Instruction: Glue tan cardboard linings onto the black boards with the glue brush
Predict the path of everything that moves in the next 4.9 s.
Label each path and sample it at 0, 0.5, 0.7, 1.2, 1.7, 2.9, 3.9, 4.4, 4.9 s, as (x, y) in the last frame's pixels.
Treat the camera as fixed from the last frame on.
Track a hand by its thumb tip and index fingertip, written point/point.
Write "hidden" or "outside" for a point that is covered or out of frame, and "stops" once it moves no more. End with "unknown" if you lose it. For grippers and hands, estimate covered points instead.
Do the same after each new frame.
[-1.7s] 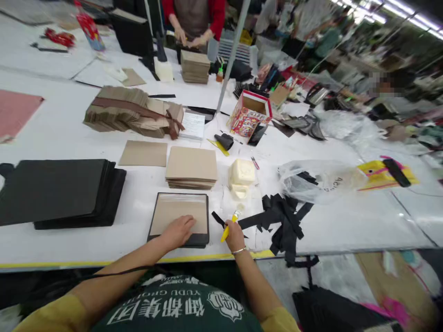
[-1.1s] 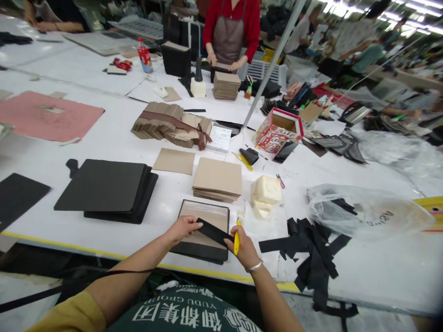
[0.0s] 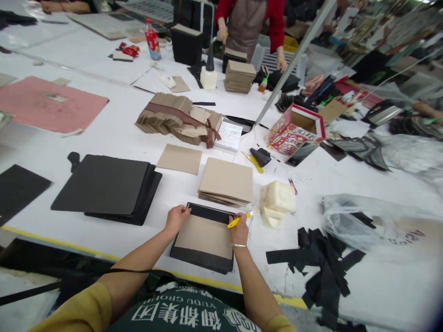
yellow glue brush: (239, 219) (237, 219) (237, 219) (232, 228) (238, 243) (235, 255) (266, 213) (219, 173) (245, 160)
black board: (102, 184) (102, 184) (102, 184) (102, 184) (102, 184) (193, 236) (207, 241) stops
left hand: (190, 209)/(187, 215) (191, 209)/(187, 215) (189, 209)/(186, 213) (190, 226)/(189, 209) (188, 227)/(184, 209) (166, 240)/(165, 236) (218, 232)/(225, 224) (231, 215)/(235, 196) (232, 215)/(236, 196)
right hand: (231, 217)/(235, 215) (231, 217)/(234, 215) (232, 217)/(237, 213) (226, 230)/(225, 224) (231, 243)/(235, 236) (225, 252)/(230, 248) (262, 207)/(255, 204) (216, 172)/(216, 176) (243, 157)/(241, 163)

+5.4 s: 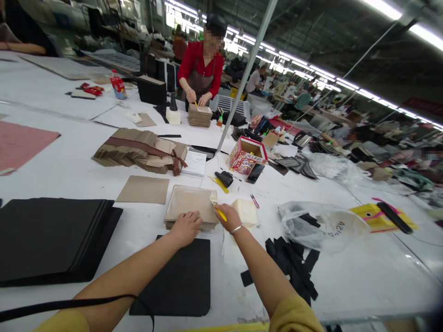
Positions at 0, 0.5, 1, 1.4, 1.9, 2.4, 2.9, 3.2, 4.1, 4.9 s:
yellow glue brush: (219, 210) (224, 241) (155, 277) (187, 240) (208, 288) (248, 295) (248, 281) (248, 275) (216, 285) (214, 263)
tan cardboard lining: (192, 204) (192, 204) (192, 204) (192, 204) (192, 204) (192, 204) (193, 205) (191, 205) (179, 281) (177, 265)
left hand: (198, 230)/(201, 222) (187, 295)/(196, 286) (176, 311)/(186, 295) (175, 312)/(187, 297) (176, 311)/(187, 298) (196, 258)/(202, 247) (196, 226)/(200, 214) (194, 219)/(197, 217) (147, 281)/(147, 287) (151, 257)/(148, 267)
right hand: (215, 212)/(213, 208) (216, 239)/(213, 239) (153, 276)/(152, 277) (185, 236)/(184, 239) (204, 290)/(201, 284) (240, 290)/(237, 277) (242, 277)/(239, 265) (238, 269)/(239, 266) (212, 284)/(212, 281) (207, 259)/(210, 262)

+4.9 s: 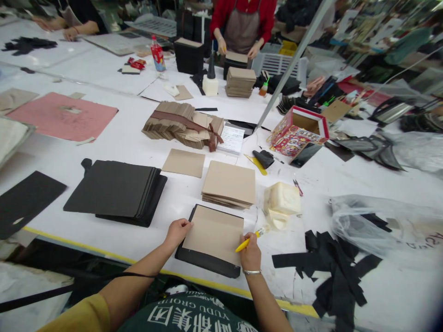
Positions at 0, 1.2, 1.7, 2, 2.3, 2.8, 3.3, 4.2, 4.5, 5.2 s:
yellow glue brush: (249, 241) (244, 240) (245, 234) (244, 236) (245, 236) (244, 236) (234, 244) (253, 231) (262, 244) (281, 273)
black fabric strip: (292, 260) (292, 260) (292, 260) (292, 260) (292, 260) (292, 260) (292, 260) (292, 260) (292, 260) (283, 257)
left hand: (192, 222)/(189, 229) (193, 224)/(189, 229) (190, 224)/(188, 227) (192, 221)/(189, 221) (189, 224)/(187, 221) (203, 230)/(214, 224) (205, 242)/(208, 226) (206, 253)/(213, 241) stops
right hand: (242, 236)/(244, 239) (244, 241)/(242, 237) (242, 239)/(241, 236) (241, 239)/(240, 235) (242, 241)/(240, 236) (239, 242)/(238, 234) (229, 242)/(231, 235) (251, 227)/(249, 229) unknown

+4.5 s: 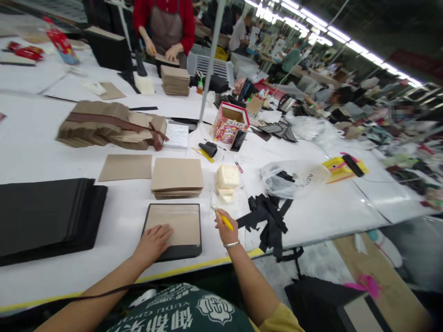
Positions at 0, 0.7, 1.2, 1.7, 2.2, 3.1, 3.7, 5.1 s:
yellow glue brush: (214, 215) (233, 232) (236, 234) (218, 223) (202, 209) (201, 204) (200, 203) (188, 228)
black fabric strip: (246, 219) (238, 223) (236, 226) (196, 230) (175, 210) (175, 207) (174, 206) (168, 211)
black board: (33, 216) (33, 216) (33, 216) (33, 216) (33, 216) (33, 216) (33, 216) outside
left hand: (166, 242)/(172, 231) (167, 242)/(172, 229) (165, 241)/(170, 227) (188, 243)/(188, 242) (154, 209)/(151, 216) (154, 206)/(151, 214) (153, 206)/(149, 212) outside

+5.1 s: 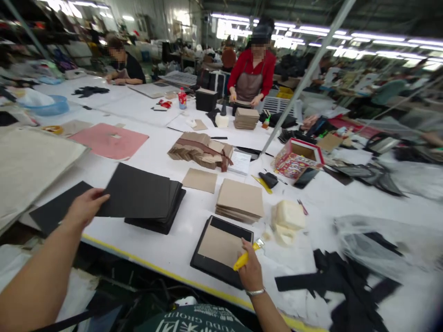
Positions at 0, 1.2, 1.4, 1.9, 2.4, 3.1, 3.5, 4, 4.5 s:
yellow glue brush: (248, 255) (310, 249) (299, 242) (301, 245) (297, 214) (239, 177) (270, 184) (273, 222) (308, 236)
black board: (137, 192) (225, 250) stops
left hand: (111, 195)/(107, 193) (206, 243)/(201, 234) (207, 243)/(202, 236) (209, 232)/(206, 226) (243, 221)/(247, 210) (243, 222)/(246, 209) (243, 222)/(246, 210) (242, 211)/(245, 203) (241, 207)/(242, 206)
right hand: (240, 254)/(241, 244) (308, 244)/(301, 246) (297, 237)/(293, 239) (297, 243)/(294, 243) (292, 209)/(288, 212) (235, 175)/(235, 180) (268, 182)/(267, 187) (269, 220)/(266, 217) (305, 231)/(301, 224)

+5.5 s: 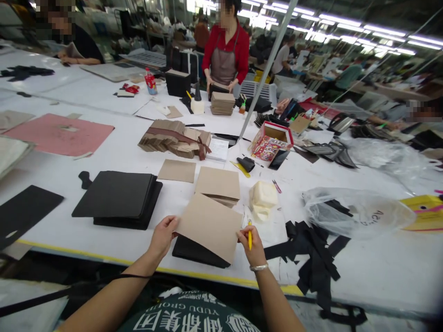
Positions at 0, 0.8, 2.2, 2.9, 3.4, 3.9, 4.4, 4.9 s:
yellow glue brush: (250, 235) (240, 231) (237, 228) (241, 226) (230, 226) (206, 208) (269, 235) (268, 261)
black fabric strip: (278, 250) (278, 250) (278, 250) (278, 250) (278, 250) (278, 250) (278, 250) (268, 254)
left hand: (179, 218)/(179, 219) (182, 229)/(183, 232) (183, 228)/(183, 232) (183, 227)/(186, 221) (206, 237)/(210, 223) (203, 243)/(209, 232) stops
right hand: (239, 233)/(244, 232) (233, 228)/(236, 230) (232, 227)/(235, 226) (233, 227)/(238, 223) (223, 227)/(225, 221) (206, 203)/(204, 206) (265, 235)/(264, 230) (264, 265)/(260, 260)

